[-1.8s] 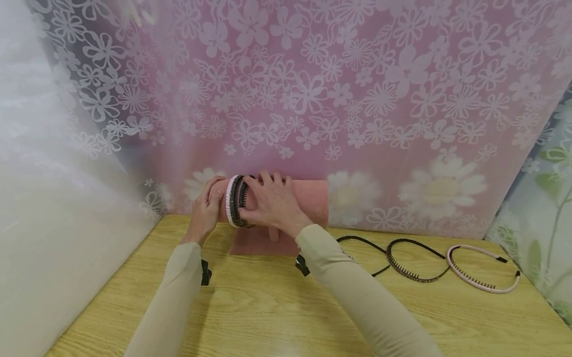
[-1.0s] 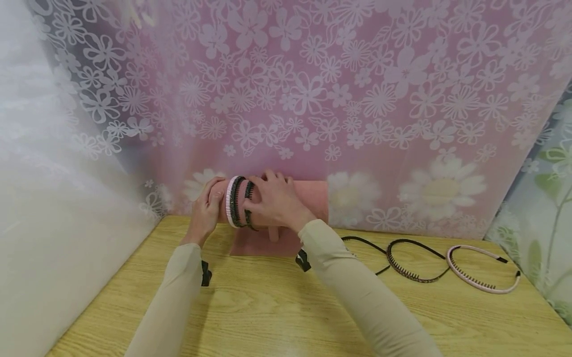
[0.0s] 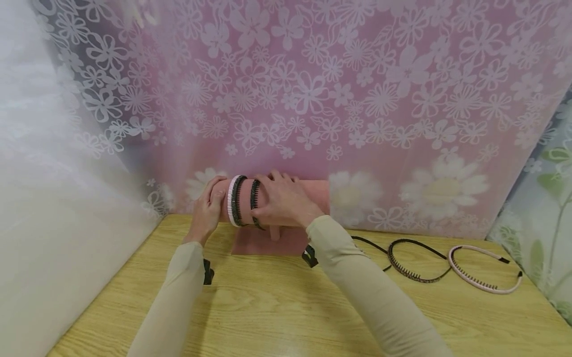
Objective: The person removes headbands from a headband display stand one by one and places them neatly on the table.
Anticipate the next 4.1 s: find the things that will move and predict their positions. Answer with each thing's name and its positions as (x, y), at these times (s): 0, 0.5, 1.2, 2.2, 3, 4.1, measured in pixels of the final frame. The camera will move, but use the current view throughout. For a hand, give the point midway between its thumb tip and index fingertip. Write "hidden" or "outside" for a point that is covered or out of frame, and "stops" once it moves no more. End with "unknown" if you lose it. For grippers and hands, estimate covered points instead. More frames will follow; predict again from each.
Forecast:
black toothed headband: (254, 198) (261, 198) (270, 199) (285, 199) (297, 200) (308, 200)
right hand: (259, 194) (266, 194) (276, 195) (289, 196) (301, 197) (311, 199)

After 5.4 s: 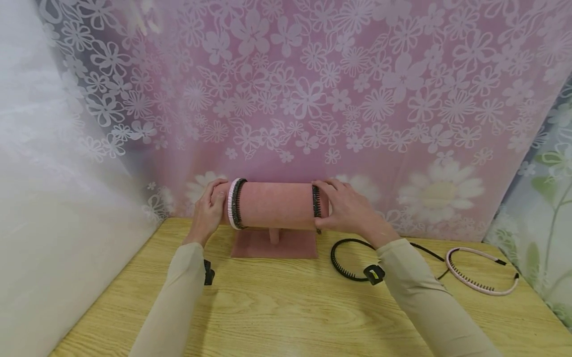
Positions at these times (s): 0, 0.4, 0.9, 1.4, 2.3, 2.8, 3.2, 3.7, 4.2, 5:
black toothed headband: (316, 202) (318, 202) (320, 202) (323, 201) (340, 204) (354, 214) (366, 226) (381, 241) (400, 255) (444, 270)
right hand: (320, 201) (321, 201) (325, 202) (331, 207) (351, 216) (366, 229) (378, 241) (392, 259) (414, 273) (454, 291)

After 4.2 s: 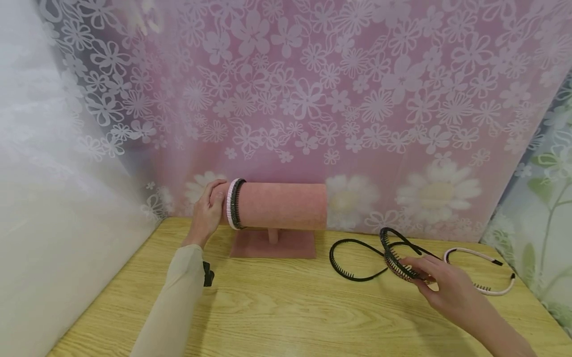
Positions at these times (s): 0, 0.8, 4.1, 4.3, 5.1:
black toothed headband: (399, 255) (440, 270) (508, 323) stops
right hand: (412, 273) (451, 291) unknown

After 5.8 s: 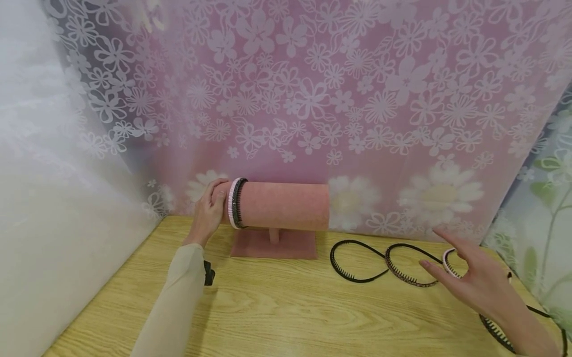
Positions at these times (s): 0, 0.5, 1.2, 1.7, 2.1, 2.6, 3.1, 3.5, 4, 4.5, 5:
right hand: (431, 244) (408, 232) (384, 219) (362, 211) (345, 205) (322, 199) (302, 195) (291, 195) (276, 194) (263, 192) (253, 194)

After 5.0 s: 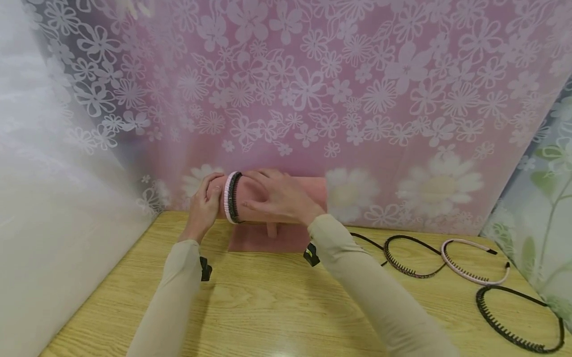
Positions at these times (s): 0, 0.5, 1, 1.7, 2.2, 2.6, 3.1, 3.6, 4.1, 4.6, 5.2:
dark toothed headband: (232, 196) (232, 197) (232, 196) (232, 195) (234, 194) (234, 194) (237, 195) (240, 196) stops

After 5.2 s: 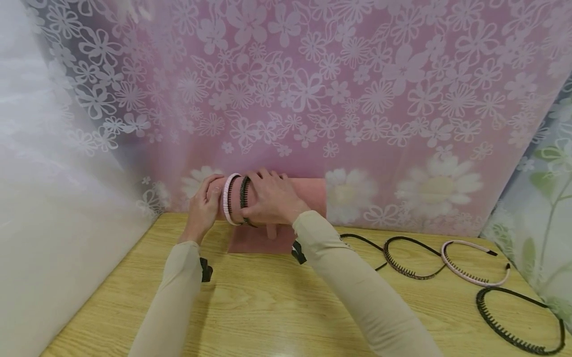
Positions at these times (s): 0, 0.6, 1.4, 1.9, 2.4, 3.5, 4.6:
dark toothed headband: (244, 196) (251, 197) (262, 197) (267, 197) (273, 197) (287, 198) (297, 199)
right hand: (250, 192) (257, 192) (268, 193) (274, 193) (278, 193) (292, 194) (301, 195)

